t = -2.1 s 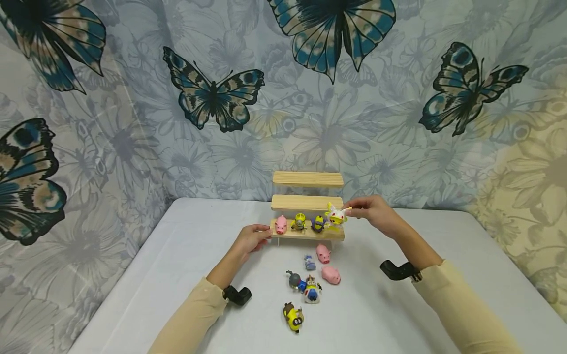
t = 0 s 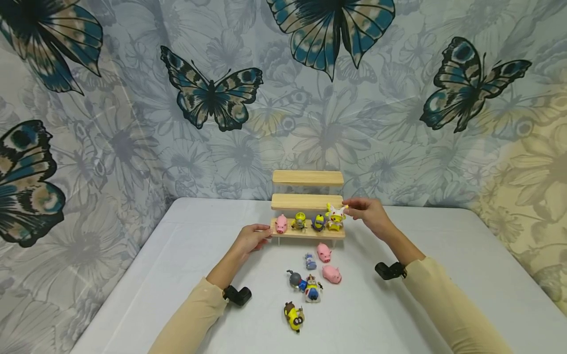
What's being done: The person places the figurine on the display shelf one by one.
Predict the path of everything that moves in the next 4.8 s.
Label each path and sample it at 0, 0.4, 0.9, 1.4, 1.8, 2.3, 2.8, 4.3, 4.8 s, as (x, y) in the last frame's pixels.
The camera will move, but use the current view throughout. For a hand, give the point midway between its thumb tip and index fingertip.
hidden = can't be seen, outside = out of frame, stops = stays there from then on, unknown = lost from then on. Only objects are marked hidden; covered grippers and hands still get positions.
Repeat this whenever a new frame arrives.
pink pig figurine: (331, 274) (331, 274) (331, 274) (331, 274) (331, 274) (330, 276) (330, 277) (328, 259) (326, 244)
right hand: (352, 206) (370, 192) (358, 215) (342, 256) (337, 275) (337, 279) (334, 282) (334, 264) (331, 248)

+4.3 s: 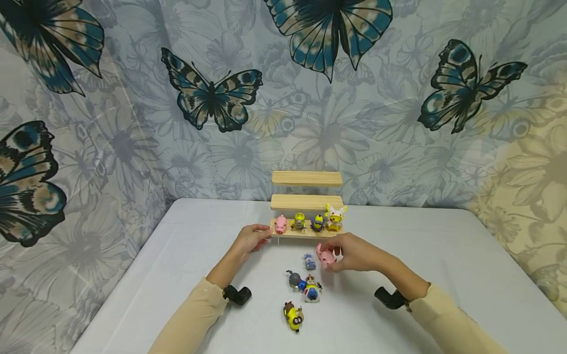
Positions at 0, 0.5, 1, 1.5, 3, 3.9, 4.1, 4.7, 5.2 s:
pink pig figurine: (327, 259) (325, 244) (322, 222) (310, 206) (284, 197) stops
right hand: (333, 263) (330, 247) (326, 224) (313, 209) (287, 198) (308, 210) (317, 219) (332, 244) (334, 253)

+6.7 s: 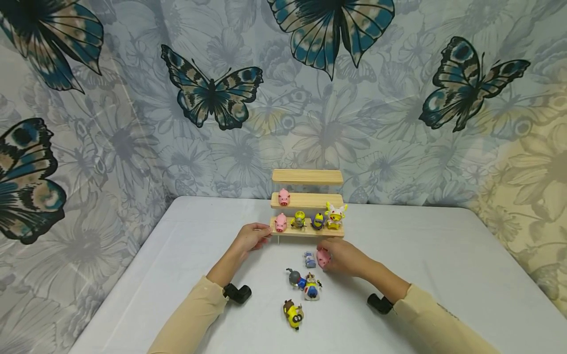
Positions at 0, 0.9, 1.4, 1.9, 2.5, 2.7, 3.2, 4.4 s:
pink pig figurine: (323, 257) (325, 252) (328, 235) (323, 215) (314, 200) (310, 197) (304, 197) (302, 198)
right hand: (329, 261) (329, 254) (332, 240) (329, 219) (320, 204) (314, 200) (307, 199) (319, 204)

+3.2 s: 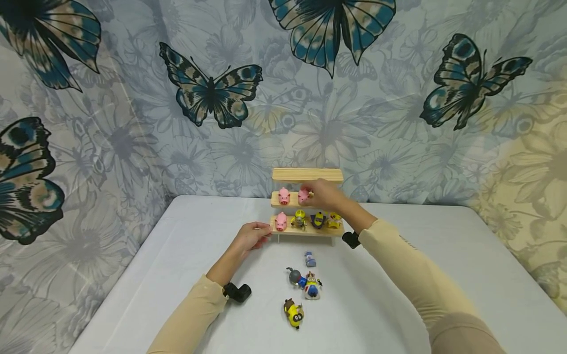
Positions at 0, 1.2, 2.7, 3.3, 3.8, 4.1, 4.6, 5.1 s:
small gray-blue figurine: (310, 260) (310, 260) (309, 258) (308, 257) (309, 257) (312, 258) (315, 258) (318, 251)
right hand: (307, 198) (319, 203) (316, 258) (312, 260) (317, 261) (319, 261) (321, 261) (326, 254)

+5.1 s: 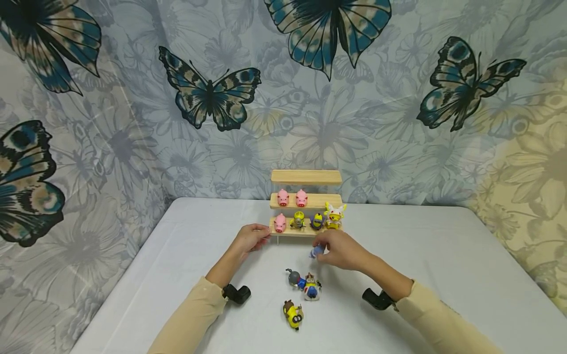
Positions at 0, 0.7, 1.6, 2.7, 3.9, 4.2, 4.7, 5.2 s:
small gray-blue figurine: (317, 252) (317, 230) (320, 204) (321, 194) stops
right hand: (324, 255) (324, 231) (329, 202) (326, 193) (336, 185) (339, 195) (330, 237) (323, 256)

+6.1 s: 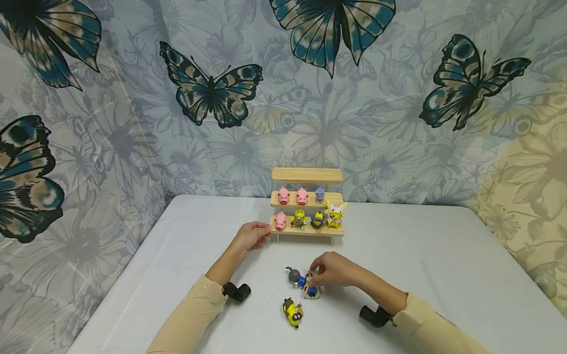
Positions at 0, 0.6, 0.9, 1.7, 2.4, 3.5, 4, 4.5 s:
yellow and blue character figurine: (312, 287) (311, 288) (311, 289) (311, 291) (313, 287) (306, 212) (309, 194) (309, 178)
right hand: (318, 281) (315, 282) (314, 283) (313, 287) (315, 283) (313, 211) (315, 192) (315, 176)

